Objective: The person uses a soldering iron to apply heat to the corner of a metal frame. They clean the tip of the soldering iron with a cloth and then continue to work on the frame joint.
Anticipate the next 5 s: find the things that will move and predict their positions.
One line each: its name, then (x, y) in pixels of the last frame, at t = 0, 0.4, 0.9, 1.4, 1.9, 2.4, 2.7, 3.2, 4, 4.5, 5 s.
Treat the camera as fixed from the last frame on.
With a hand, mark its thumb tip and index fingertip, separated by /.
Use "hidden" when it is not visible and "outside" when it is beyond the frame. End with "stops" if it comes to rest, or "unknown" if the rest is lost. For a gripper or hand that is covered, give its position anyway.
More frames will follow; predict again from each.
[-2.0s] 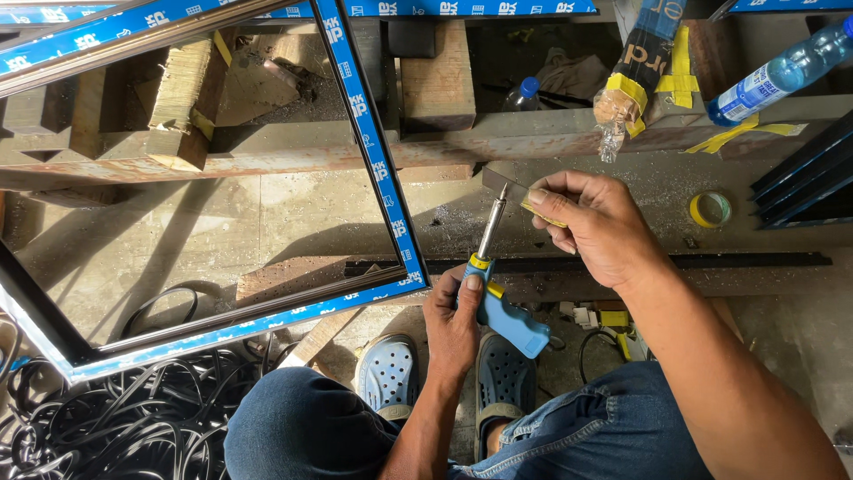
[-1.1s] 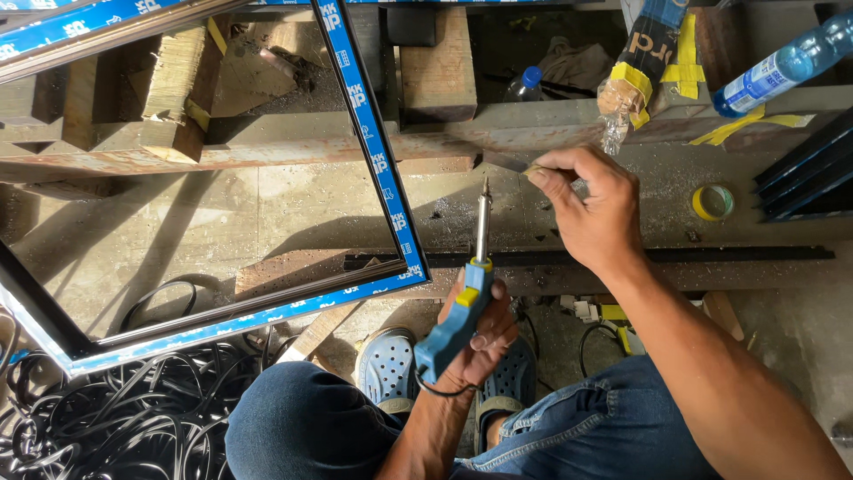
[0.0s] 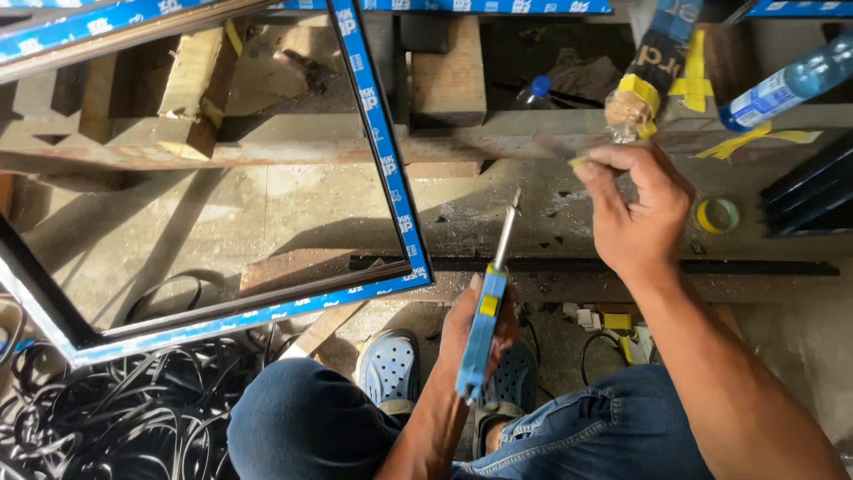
blue and yellow soldering iron: (489, 301) (486, 296) (476, 299) (473, 294) (481, 270) (481, 267) (480, 268) (466, 269) (454, 266) (465, 265) (465, 262)
metal blade with yellow taped grip: (570, 161) (528, 194) (511, 200) (528, 181) (574, 155) (536, 192) (544, 190) (525, 188) (546, 161) (506, 190) (550, 157)
left hand: (472, 280)/(514, 299) (466, 280)/(491, 291) (469, 278)/(503, 300) (462, 278)/(497, 292) (498, 283)/(470, 269) (493, 280)/(465, 267) (490, 279)/(465, 269) (479, 276)/(455, 270) (466, 275)/(440, 265) (469, 274)/(450, 263) (472, 269)/(452, 258)
right hand: (572, 159)/(577, 159) (535, 189)/(534, 187) (529, 193)/(529, 194) (542, 178)/(543, 179) (582, 162)/(581, 155) (544, 189)/(548, 191) (550, 192)/(548, 195) (545, 198)/(542, 195) (560, 169)/(557, 163) (526, 188)/(519, 190) (569, 170)/(557, 172)

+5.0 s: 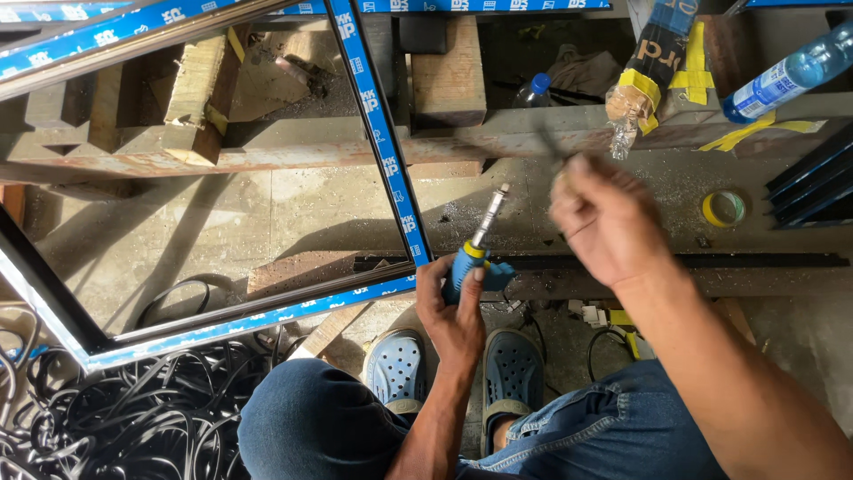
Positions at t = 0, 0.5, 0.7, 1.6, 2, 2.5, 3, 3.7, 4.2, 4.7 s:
blue and yellow soldering iron: (471, 261) (466, 262) (468, 263) (464, 288) (468, 298) (476, 294) (483, 294) (476, 279) (473, 295) (474, 294)
metal blade with yellow taped grip: (554, 155) (512, 189) (515, 188) (519, 188) (516, 200) (510, 188) (504, 195) (549, 137) (522, 190) (506, 200)
left hand: (478, 268)/(458, 257) (476, 270)/(453, 262) (477, 271)/(454, 262) (450, 267)/(489, 279) (461, 273)/(495, 291) (449, 275)/(482, 287) (457, 275)/(484, 287) (464, 267)/(470, 272) (466, 267)/(497, 285) (458, 270)/(496, 286)
right hand: (574, 168)/(561, 170) (528, 189)/(526, 191) (528, 188)/(527, 191) (532, 187)/(535, 182) (535, 187)/(536, 186) (528, 194)/(525, 197) (522, 196)/(522, 202) (554, 167)/(554, 167) (538, 185)/(539, 185) (522, 191)/(523, 189)

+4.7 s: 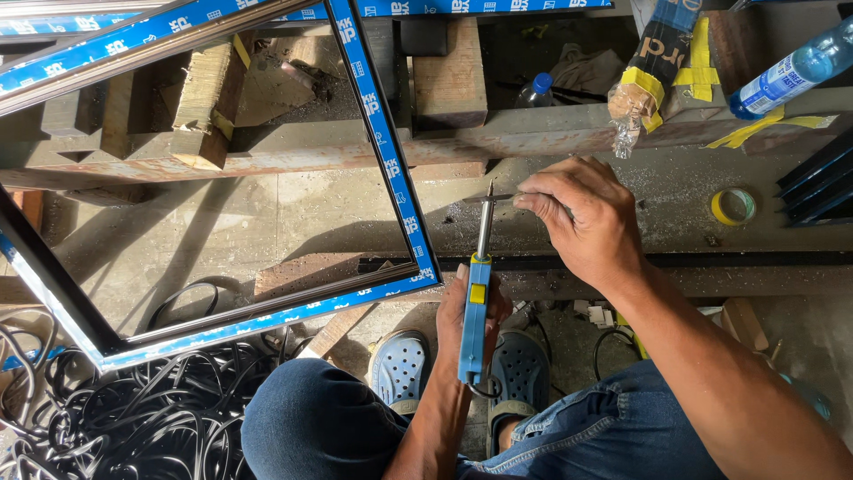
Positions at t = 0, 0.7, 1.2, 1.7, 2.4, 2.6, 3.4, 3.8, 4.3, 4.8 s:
blue and yellow soldering iron: (477, 292) (491, 296) (486, 292) (474, 305) (467, 260) (485, 263) (535, 325) (518, 317) (496, 327) (624, 290)
metal blade with yellow taped grip: (507, 197) (553, 153) (516, 185) (517, 181) hidden hidden hidden hidden hidden hidden
left hand: (461, 268)/(499, 283) (469, 270)/(500, 286) (465, 270)/(496, 284) (471, 281)/(500, 300) (462, 266)/(464, 270) (482, 267)/(481, 273) (397, 311)/(402, 311) (378, 289)/(389, 297) (408, 293)/(407, 300) (296, 301)/(302, 305)
right hand: (523, 188)/(524, 186) (559, 158)/(560, 157) (536, 189)/(538, 183) (526, 186)/(528, 180) (589, 231)/(596, 199) (535, 313)/(520, 234) (533, 336)/(532, 332) (516, 322)/(512, 322) (496, 331)/(496, 334) (576, 309)/(603, 297)

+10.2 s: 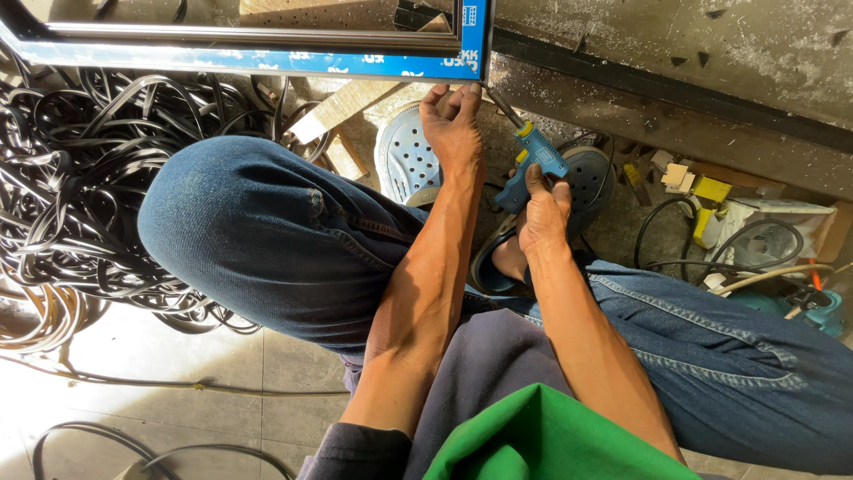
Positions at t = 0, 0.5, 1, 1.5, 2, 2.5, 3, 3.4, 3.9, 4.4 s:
left hand: (471, 89)/(446, 88) (471, 89)/(446, 89) (471, 89)/(445, 88) (538, 20)/(546, 21) (510, 24)/(500, 55) (510, 26)/(500, 57) (546, 17)/(547, 8) (470, 93)/(443, 97) (474, 86)/(441, 88) (476, 87)/(441, 89)
right hand: (533, 165)/(534, 163) (533, 165)/(533, 166) (530, 165)/(527, 161) (528, 162)/(520, 161) (526, 162)/(523, 158) (527, 163)/(522, 160) (530, 161)/(527, 173) (531, 163)/(559, 153) (532, 164)/(555, 159) (530, 165)/(549, 161)

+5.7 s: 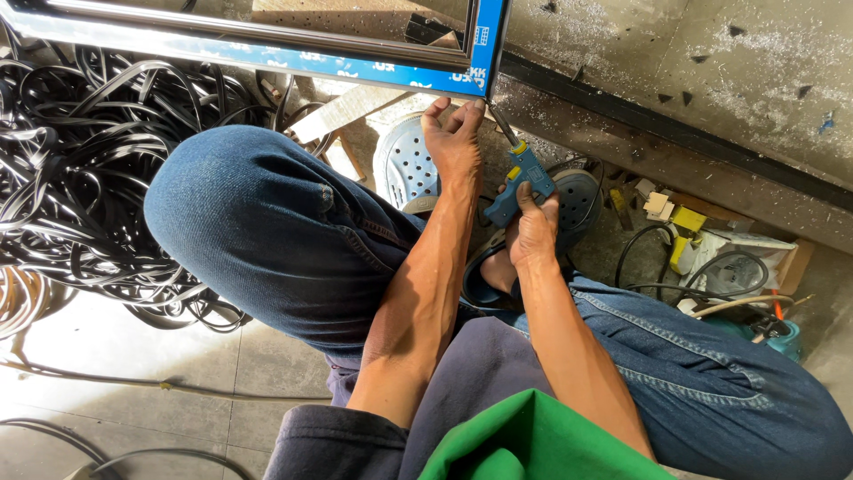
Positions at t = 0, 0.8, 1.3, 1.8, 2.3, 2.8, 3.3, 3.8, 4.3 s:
blue and yellow soldering iron: (526, 169) (557, 139) (542, 126) (549, 131) (548, 132) (547, 132) stops
right hand: (525, 179)/(538, 175) (548, 146)/(548, 150) (507, 97)/(508, 97) (497, 90)/(496, 96) (496, 92)/(497, 95) (495, 91)/(497, 96) (522, 114)/(518, 117) (500, 93)/(497, 92) (518, 118)/(513, 113)

